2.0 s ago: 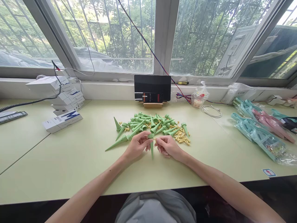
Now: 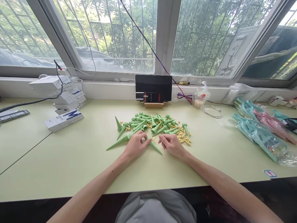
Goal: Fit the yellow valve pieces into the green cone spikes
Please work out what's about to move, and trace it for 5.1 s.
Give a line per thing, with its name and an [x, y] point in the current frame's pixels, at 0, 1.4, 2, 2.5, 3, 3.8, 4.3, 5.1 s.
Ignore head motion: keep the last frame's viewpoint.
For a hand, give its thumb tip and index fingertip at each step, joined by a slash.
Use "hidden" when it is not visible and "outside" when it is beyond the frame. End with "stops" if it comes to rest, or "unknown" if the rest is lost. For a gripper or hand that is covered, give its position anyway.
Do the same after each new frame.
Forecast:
left hand: [152, 138]/[147, 142] [149, 135]/[150, 135] [148, 134]/[148, 136] [147, 133]/[147, 137] [147, 133]/[147, 136] [154, 143]/[153, 141] [155, 144]/[154, 144] [152, 141]/[153, 143]
right hand: [160, 136]/[160, 145] [178, 124]/[176, 123] [173, 125]/[170, 126] [173, 127]/[170, 125] [173, 126]/[171, 129] [160, 135]/[156, 136] [156, 138]/[155, 144] [156, 138]/[155, 142]

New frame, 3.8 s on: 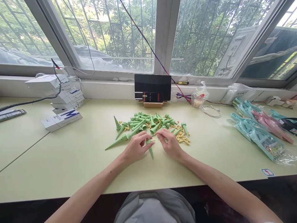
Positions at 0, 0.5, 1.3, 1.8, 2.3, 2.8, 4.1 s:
right hand: [159, 134]/[155, 136] [155, 138]/[154, 144] [155, 138]/[153, 142] [155, 139]/[155, 141] [156, 137]/[156, 138] [159, 134]/[160, 137] [156, 140]/[156, 140]

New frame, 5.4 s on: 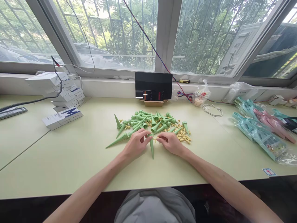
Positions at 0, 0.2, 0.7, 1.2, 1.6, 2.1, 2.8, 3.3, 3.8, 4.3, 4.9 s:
right hand: [157, 138]/[157, 142] [157, 138]/[159, 143] [156, 139]/[157, 141] [157, 139]/[159, 144] [156, 140]/[156, 141] [157, 138]/[158, 140] [158, 137]/[160, 145] [158, 137]/[162, 146] [158, 135]/[164, 147] [158, 134]/[163, 146] [157, 138]/[161, 146]

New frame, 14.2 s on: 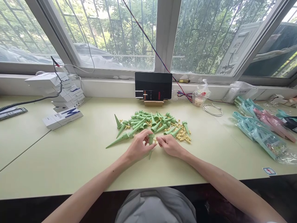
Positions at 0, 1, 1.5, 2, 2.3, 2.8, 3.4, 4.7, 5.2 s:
green cone spike: [151, 144] [150, 141] [148, 141] [147, 142] [148, 143] [150, 141] [157, 139] [113, 119] [111, 121]
left hand: [155, 143]/[155, 136] [155, 141]/[153, 134] [153, 139]/[151, 134] [150, 135]/[149, 133] [149, 135]/[150, 134] [150, 134]/[152, 133] [154, 144]/[158, 140] [117, 124]/[113, 123] [116, 126]/[114, 124]
right hand: [157, 137]/[164, 146] [157, 133]/[163, 146] [156, 137]/[162, 147] [158, 137]/[164, 146] [157, 138]/[165, 146] [157, 144]/[154, 136] [157, 138]/[155, 137] [160, 135]/[159, 139] [159, 136]/[159, 142]

